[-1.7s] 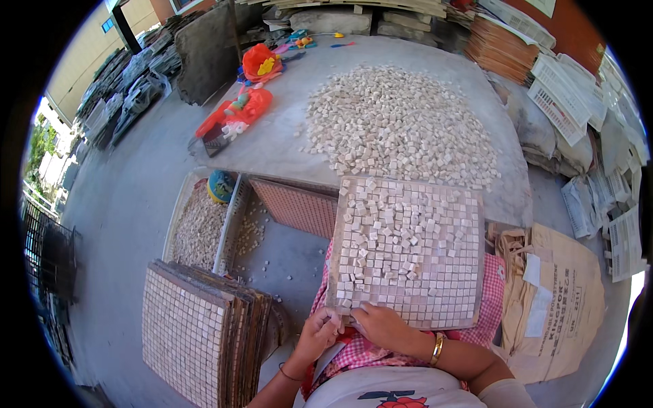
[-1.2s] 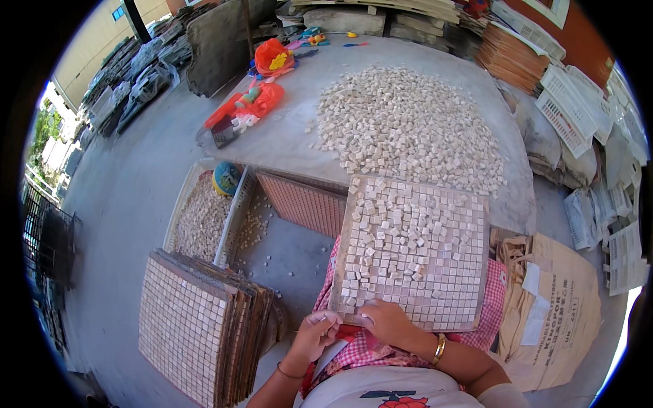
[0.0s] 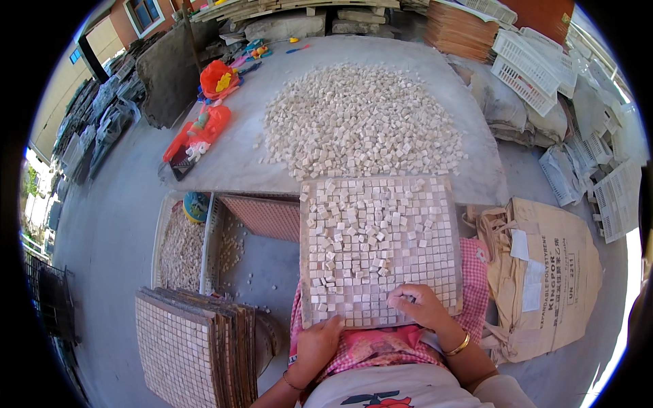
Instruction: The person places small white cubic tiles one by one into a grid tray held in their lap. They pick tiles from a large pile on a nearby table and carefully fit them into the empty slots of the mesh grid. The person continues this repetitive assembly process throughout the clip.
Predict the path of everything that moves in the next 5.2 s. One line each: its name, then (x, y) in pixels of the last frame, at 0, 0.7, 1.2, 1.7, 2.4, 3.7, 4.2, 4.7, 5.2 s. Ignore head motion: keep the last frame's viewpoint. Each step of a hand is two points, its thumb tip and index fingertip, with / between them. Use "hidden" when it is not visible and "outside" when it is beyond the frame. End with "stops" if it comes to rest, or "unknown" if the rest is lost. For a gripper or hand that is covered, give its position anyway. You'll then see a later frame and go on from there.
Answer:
handful of small white tiles: hidden (326, 293) hidden hidden (307, 293) (282, 305) (289, 304) (302, 298) hidden
small white cubic tile: hidden hidden hidden hidden hidden hidden hidden (344, 280) (371, 277)
left hand: (340, 327)/(339, 322) (342, 290)/(345, 288) (352, 278)/(351, 270) (339, 282)/(337, 275) (305, 273)/(316, 283) (275, 290)/(287, 292) (302, 296)/(308, 298) (314, 291)/(313, 287) (325, 285)/(316, 289)
right hand: (391, 302)/(389, 301) (368, 287)/(370, 275) (396, 281)/(397, 286) (371, 290)/(370, 284) (381, 270)/(385, 265) (339, 302)/(342, 295) (341, 301)/(339, 289) (332, 285)/(334, 276) (373, 276)/(372, 273)

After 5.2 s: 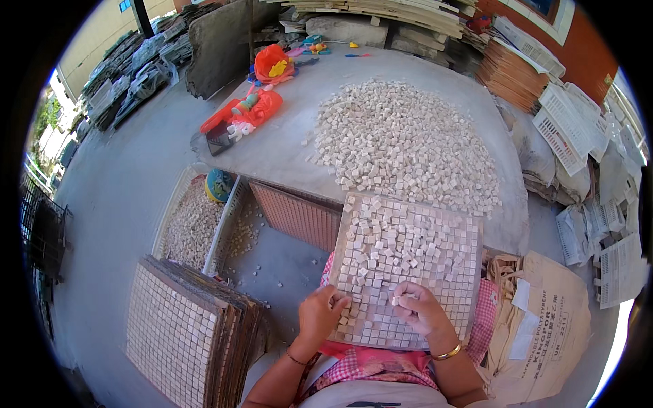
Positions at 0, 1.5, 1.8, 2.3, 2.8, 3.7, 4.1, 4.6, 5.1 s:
handful of small white tiles: hidden hidden hidden (337, 293) (355, 310) (392, 325) (394, 320) (390, 321) hidden
left hand: (346, 298)/(336, 300) (337, 291)/(339, 278) (345, 288)/(346, 275) (340, 281)/(347, 283) (354, 293)/(367, 297) (393, 304)/(405, 308) (389, 301)/(401, 304) (388, 299)/(398, 303) (186, 239)/(210, 240)
right hand: (399, 299)/(398, 296) (400, 309)/(397, 312) (402, 307)/(399, 309) (414, 302)/(408, 304) (408, 296)/(399, 296) (417, 312)/(408, 314) (414, 317)/(414, 311) (430, 301)/(434, 299) (440, 302)/(443, 305)

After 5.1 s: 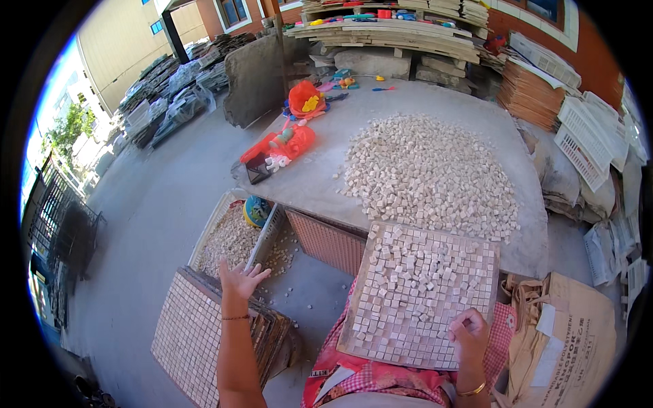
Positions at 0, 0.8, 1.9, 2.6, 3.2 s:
left hand: (225, 256)/(247, 259) (414, 344)/(411, 343) (401, 339)/(401, 334) (405, 337)/(409, 331) (387, 316)/(389, 312)
right hand: (453, 322)/(455, 324) (421, 345)/(420, 333) (419, 343)/(424, 340) (433, 338)/(437, 337) (442, 337)/(443, 332)

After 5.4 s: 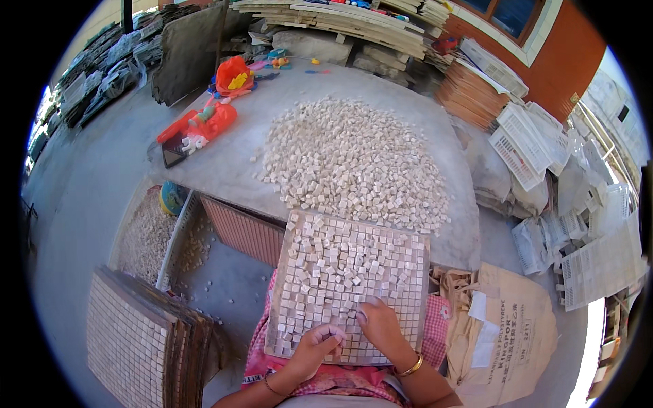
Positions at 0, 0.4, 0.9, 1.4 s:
small bunch of white tiles: (335, 342) (343, 354) (337, 357) (344, 357)
left hand: (340, 336)/(344, 338) (343, 336)/(354, 343) (339, 344)/(346, 352) (344, 342)/(353, 352)
right hand: (360, 317)/(361, 311) (356, 337)/(357, 325) (351, 320)/(353, 308) (367, 337)/(368, 330)

